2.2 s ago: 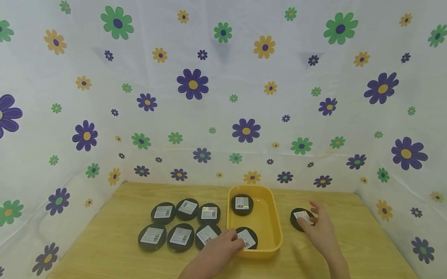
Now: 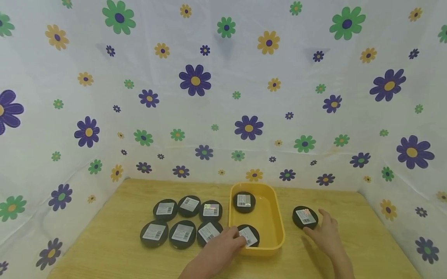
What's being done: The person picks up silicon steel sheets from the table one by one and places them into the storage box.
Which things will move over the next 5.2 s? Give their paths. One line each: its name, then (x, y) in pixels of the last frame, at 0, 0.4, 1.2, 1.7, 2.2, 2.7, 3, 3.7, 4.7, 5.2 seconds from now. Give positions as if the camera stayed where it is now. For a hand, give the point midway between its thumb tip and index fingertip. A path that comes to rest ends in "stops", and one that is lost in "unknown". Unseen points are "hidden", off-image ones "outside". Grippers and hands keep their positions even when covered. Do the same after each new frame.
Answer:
black round disc with white label: (305, 217) (305, 217) (305, 217) (304, 217) (303, 217) (304, 218) (304, 217) (299, 206) (275, 205) (269, 208)
right hand: (300, 213) (300, 213) (293, 209) (290, 208) (290, 208) (291, 209) (290, 208) (286, 199) (264, 198) (258, 202)

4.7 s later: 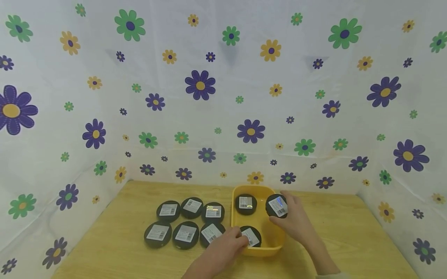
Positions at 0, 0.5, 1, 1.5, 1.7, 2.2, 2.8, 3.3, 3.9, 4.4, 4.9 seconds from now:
black round disc with white label: (277, 206) (271, 209) (267, 213) (265, 215) (265, 216) (264, 217) (263, 219) stops
right hand: (266, 200) (260, 203) (255, 207) (253, 209) (253, 210) (253, 211) (253, 214) stops

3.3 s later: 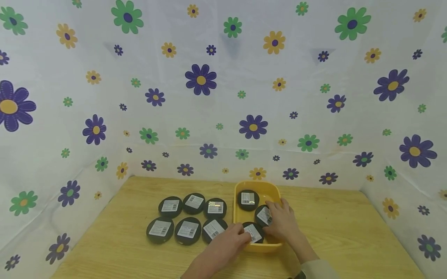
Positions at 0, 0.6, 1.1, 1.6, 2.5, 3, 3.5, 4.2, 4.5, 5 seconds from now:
right hand: (255, 210) (256, 210) (257, 210) (257, 211) (258, 211) (260, 211) (266, 214) (271, 224) (266, 230) (265, 239)

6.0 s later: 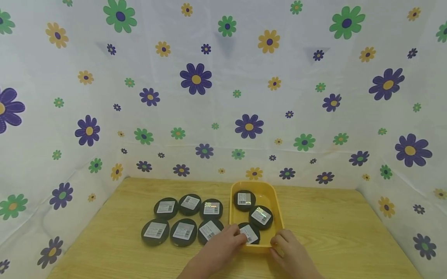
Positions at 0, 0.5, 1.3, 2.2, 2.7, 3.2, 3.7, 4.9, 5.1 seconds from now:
left hand: (237, 238) (237, 238) (237, 239) (225, 221) (191, 205) (161, 206) (160, 214) (161, 221) (161, 221)

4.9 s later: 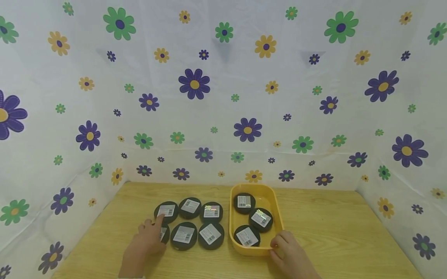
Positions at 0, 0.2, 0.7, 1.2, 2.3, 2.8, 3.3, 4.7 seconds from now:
black round disc with white label: (158, 234) (158, 235) (158, 234) (158, 232) (169, 220) (178, 217) (185, 217) (199, 220)
left hand: (161, 225) (161, 225) (161, 224) (160, 221) (172, 211) (179, 209) (185, 208) (196, 212)

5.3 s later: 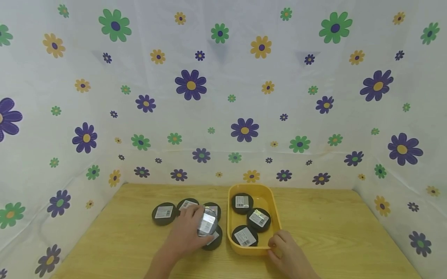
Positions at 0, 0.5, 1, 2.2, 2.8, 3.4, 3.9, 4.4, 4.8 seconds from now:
black round disc with white label: (206, 224) (216, 228) (218, 225) (236, 230) (245, 232) (246, 232) (245, 230) stops
left hand: (203, 215) (214, 219) (215, 217) (233, 222) (241, 224) (242, 223) (240, 223) (241, 223) (241, 220)

